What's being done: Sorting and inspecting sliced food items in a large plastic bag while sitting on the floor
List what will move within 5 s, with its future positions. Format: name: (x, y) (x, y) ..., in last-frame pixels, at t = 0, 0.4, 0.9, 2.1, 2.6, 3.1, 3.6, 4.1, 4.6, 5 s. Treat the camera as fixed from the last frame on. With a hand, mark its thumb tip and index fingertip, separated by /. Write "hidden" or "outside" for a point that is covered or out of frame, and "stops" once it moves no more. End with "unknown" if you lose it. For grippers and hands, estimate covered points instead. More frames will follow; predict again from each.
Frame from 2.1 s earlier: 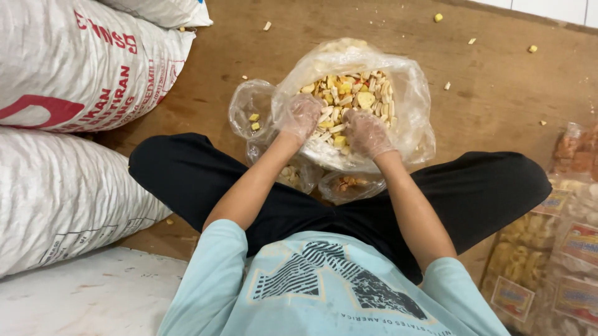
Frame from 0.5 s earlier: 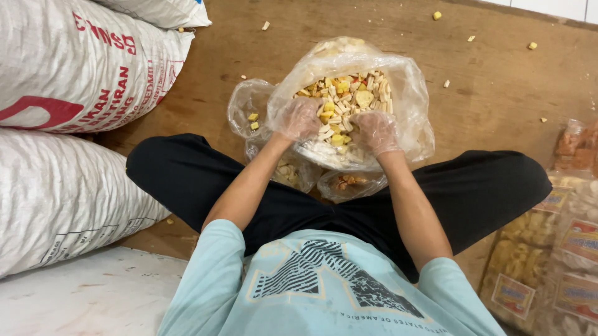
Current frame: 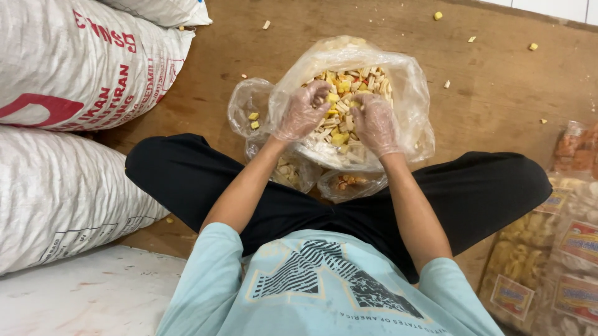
yellow snack piece: (332, 97) (314, 92) (233, 76) hidden hidden hidden hidden hidden hidden hidden
yellow snack piece: hidden (325, 94) (251, 76) hidden hidden hidden hidden hidden hidden hidden
yellow snack piece: hidden hidden hidden hidden hidden hidden (337, 105) (300, 92) (225, 82) (222, 84)
yellow snack piece: hidden hidden hidden hidden hidden hidden (347, 113) (314, 88) hidden hidden
left hand: (330, 104)/(332, 85) (317, 98)/(314, 81) (234, 80)/(234, 68) (264, 71)/(267, 56) (335, 106)/(344, 102) (333, 125)/(335, 116) (340, 114)/(335, 109) (310, 99)/(304, 84) (229, 83)/(227, 82) (227, 84)/(225, 92)
right hand: (353, 108)/(352, 99) (327, 100)/(328, 86) (253, 77)/(248, 75) (303, 75)/(303, 73) (333, 145)/(332, 130) (335, 145)/(338, 135) (346, 119)/(346, 115) (308, 96)/(312, 86) (240, 79)/(240, 85) (235, 80)/(237, 83)

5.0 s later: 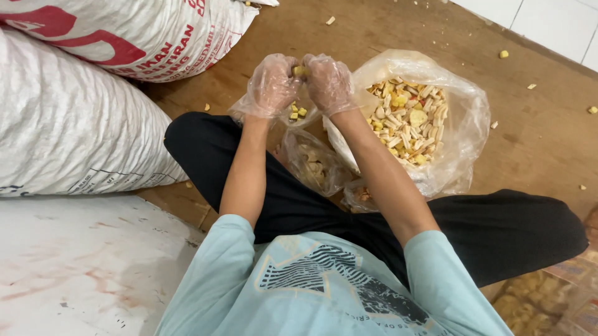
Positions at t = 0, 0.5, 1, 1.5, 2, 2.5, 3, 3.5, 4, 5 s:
yellow snack piece: hidden hidden hidden hidden hidden hidden (376, 103) (316, 73) hidden hidden
yellow snack piece: hidden hidden hidden hidden hidden hidden (399, 113) (328, 73) hidden hidden
left hand: (303, 72)/(298, 78) (304, 70)/(300, 72) (349, 69)/(353, 63) (371, 128)/(370, 132) (375, 127)/(376, 127) (390, 118)/(399, 112) (378, 110)/(380, 99) (318, 75)/(319, 67) (295, 66)/(299, 56) (399, 115)/(396, 119)
right hand: (307, 69)/(309, 72) (322, 61)/(311, 59) (392, 100)/(392, 96) (379, 148)/(386, 139) (381, 146)/(387, 140) (392, 127)/(395, 121) (392, 116)/(397, 105) (327, 77)/(326, 65) (319, 68)/(308, 63) (396, 138)/(399, 133)

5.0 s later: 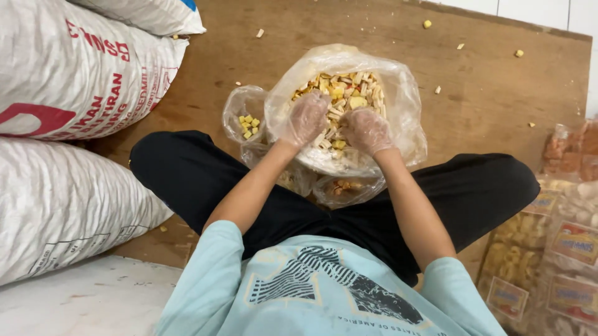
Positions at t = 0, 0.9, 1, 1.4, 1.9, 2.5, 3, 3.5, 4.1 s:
yellow snack piece: hidden (322, 112) (323, 112) (316, 104) (314, 105) (316, 109) (243, 92) hidden hidden
yellow snack piece: hidden hidden hidden hidden hidden (326, 109) (260, 93) hidden hidden
left hand: (330, 109)/(328, 113) (330, 116)/(329, 119) (330, 115)/(330, 114) (322, 112)/(325, 98) (316, 113)/(317, 100) (322, 116)/(321, 107) (254, 99)/(246, 88) (213, 91)/(216, 91) (255, 81)/(254, 70)
right hand: (339, 130)/(340, 125) (349, 126)/(341, 118) (348, 126)/(344, 120) (344, 104)/(336, 97) (325, 105)/(329, 102) (319, 115)/(318, 104) (258, 103)/(254, 92) (237, 87)/(222, 81) (274, 89)/(270, 88)

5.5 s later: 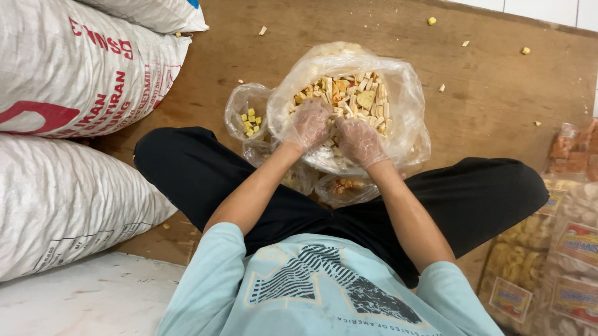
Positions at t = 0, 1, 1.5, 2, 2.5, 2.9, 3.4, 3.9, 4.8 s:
yellow snack piece: hidden hidden hidden (334, 104) (337, 99) (319, 98) (251, 91) (220, 93) hidden
yellow snack piece: hidden hidden hidden hidden (341, 110) (328, 113) (275, 98) (232, 90) hidden
left hand: (327, 117)/(330, 104) (316, 112)/(320, 100) (309, 118)/(314, 107) (344, 114)/(343, 97) (331, 104)/(338, 90) (323, 105)/(323, 92) (255, 96)/(252, 80) (224, 97)/(219, 87) (244, 84)/(242, 69)
right hand: (340, 138)/(338, 129) (339, 139)/(337, 129) (337, 136)/(335, 129) (350, 111)/(343, 104) (349, 107)/(346, 100) (327, 115)/(327, 101) (273, 106)/(273, 96) (236, 90)/(236, 85) (281, 101)/(284, 96)

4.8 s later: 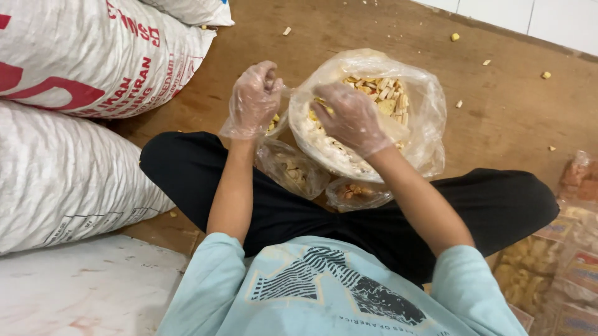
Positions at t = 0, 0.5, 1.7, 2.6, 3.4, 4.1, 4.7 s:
bunch of pale snack sticks: hidden hidden (361, 120) (382, 125) (481, 135) hidden hidden
left hand: (276, 81)/(275, 66) (357, 127)/(358, 118) (369, 127)/(370, 114) (386, 130)/(384, 121) (476, 142)/(477, 137) (354, 132)/(355, 124) (352, 130)/(354, 128)
right hand: (311, 101)/(314, 96) (359, 142)/(365, 132) (375, 122)/(372, 115) (379, 131)/(383, 118) (483, 141)/(492, 127) (383, 142)/(384, 130) (360, 141)/(366, 140)

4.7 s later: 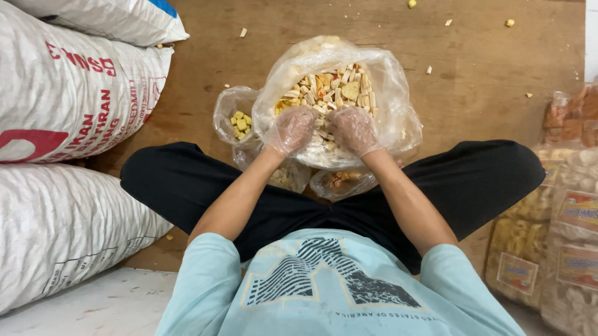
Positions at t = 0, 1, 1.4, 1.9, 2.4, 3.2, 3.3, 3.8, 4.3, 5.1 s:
bunch of pale snack sticks: hidden (324, 111) (326, 109) (336, 113) (417, 102) hidden hidden hidden hidden hidden
left hand: (318, 119)/(320, 117) (322, 119)/(326, 112) (324, 119)/(325, 111) (331, 121)/(332, 116) (408, 109)/(404, 109) (371, 99)/(367, 94) (345, 107)/(342, 99) (318, 130)/(318, 118) (318, 132)/(320, 121) (326, 133)/(328, 120)
right hand: (329, 128)/(335, 127) (327, 116)/(328, 109) (328, 115)/(329, 108) (339, 118)/(341, 110) (419, 108)/(424, 99) (415, 104)/(418, 96) (388, 111)/(389, 106) (338, 128)/(345, 113) (340, 121)/(341, 106) (335, 120)/(334, 109)

